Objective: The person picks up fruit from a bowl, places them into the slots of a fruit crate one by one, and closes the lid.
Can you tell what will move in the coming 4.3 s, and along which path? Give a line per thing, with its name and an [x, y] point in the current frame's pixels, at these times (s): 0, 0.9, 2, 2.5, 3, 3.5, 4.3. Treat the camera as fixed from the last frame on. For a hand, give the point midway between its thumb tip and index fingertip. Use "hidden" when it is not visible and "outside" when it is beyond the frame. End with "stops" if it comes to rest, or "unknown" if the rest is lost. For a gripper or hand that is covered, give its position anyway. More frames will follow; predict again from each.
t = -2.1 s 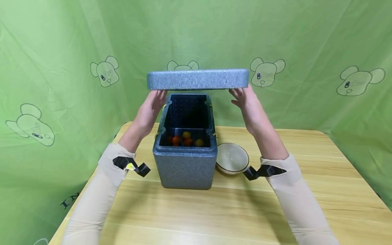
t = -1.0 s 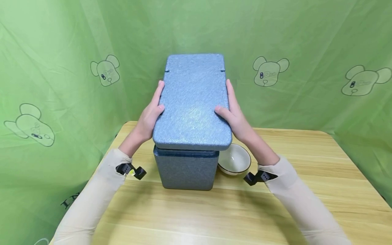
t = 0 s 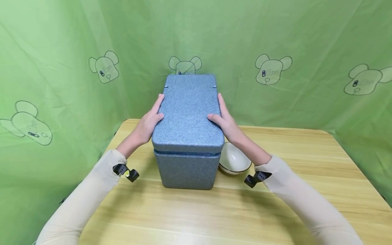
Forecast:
left hand: [173, 102] [174, 112] [174, 114] [173, 116] [176, 114] [181, 100] [186, 96]
right hand: [224, 102] [225, 116] [224, 118] [225, 120] [226, 119] [223, 103] [221, 97]

